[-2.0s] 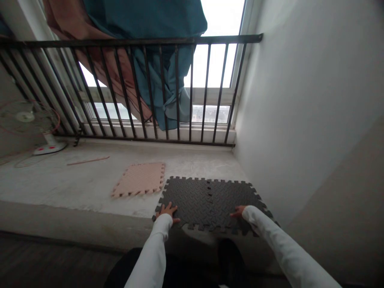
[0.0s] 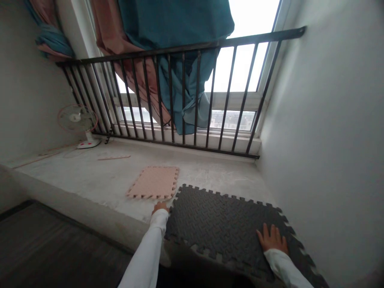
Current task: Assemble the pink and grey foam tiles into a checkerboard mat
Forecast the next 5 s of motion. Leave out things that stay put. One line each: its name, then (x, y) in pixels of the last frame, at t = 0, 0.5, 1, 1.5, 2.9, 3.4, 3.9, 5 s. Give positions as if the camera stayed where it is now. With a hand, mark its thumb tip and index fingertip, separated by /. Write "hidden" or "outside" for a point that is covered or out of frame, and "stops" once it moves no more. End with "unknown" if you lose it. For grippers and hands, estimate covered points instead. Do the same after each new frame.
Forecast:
pink foam tile: (155, 182) (155, 182) (162, 184) (257, 204) (244, 183) stops
left hand: (168, 208)/(166, 204) (172, 195)/(172, 197) (180, 194)/(179, 197) (255, 229)/(244, 211) (203, 222)/(198, 210) unknown
right hand: (258, 232)/(266, 224) (258, 234)/(263, 224) (257, 233)/(262, 224) (287, 240)/(298, 235) (236, 195)/(236, 192) (237, 199)/(234, 197) (235, 201)/(236, 200) (241, 204)/(247, 198)

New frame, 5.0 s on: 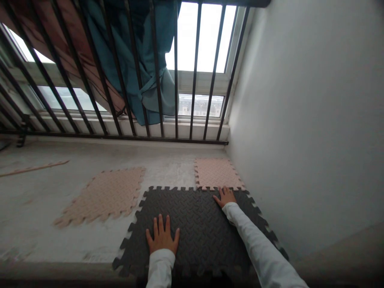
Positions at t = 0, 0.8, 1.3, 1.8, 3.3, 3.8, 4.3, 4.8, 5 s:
pink foam tile: (105, 195) (105, 195) (105, 195) (111, 190) (175, 172) stops
right hand: (214, 195)/(220, 187) (212, 181)/(218, 172) (209, 186)/(213, 180) (215, 187)/(218, 181) unknown

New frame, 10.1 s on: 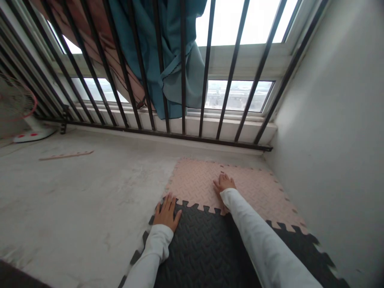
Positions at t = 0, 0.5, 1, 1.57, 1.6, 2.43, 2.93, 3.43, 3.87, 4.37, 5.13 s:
grey foam tile: (183, 246) (183, 246) (183, 246) (183, 246) (183, 246) (183, 246) (183, 246) (183, 246) (183, 246) (183, 267) hidden
left hand: (178, 210)/(175, 196) (178, 210)/(175, 196) (179, 210)/(175, 197) (179, 210)/(176, 197) (179, 210)/(176, 197) (176, 211)/(171, 195) (176, 210)/(172, 196) (176, 210)/(173, 196) (186, 246)/(180, 223) outside unknown
right hand: (215, 182)/(220, 175) (214, 175)/(219, 170) (219, 165)/(221, 167) (221, 190)/(223, 203) (221, 190)/(223, 203) (175, 186)/(178, 195) (224, 189)/(228, 200) unknown

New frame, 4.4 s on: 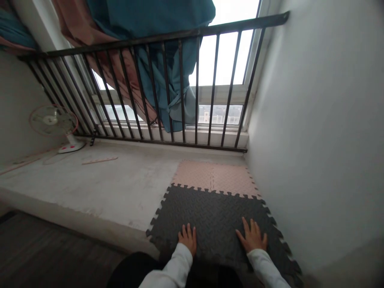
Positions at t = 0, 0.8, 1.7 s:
grey foam tile: (185, 216) hidden (145, 199)
right hand: (238, 230)/(243, 219) (241, 231)/(243, 218) (224, 191)/(229, 186)

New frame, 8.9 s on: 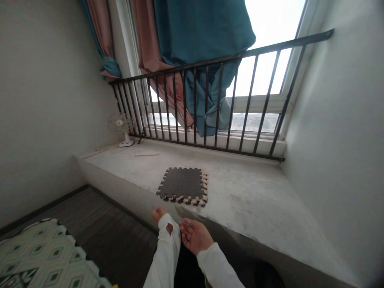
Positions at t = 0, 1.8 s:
grey foam tile: (182, 182) (275, 218)
right hand: (189, 218)/(185, 221) (327, 270)/(319, 259)

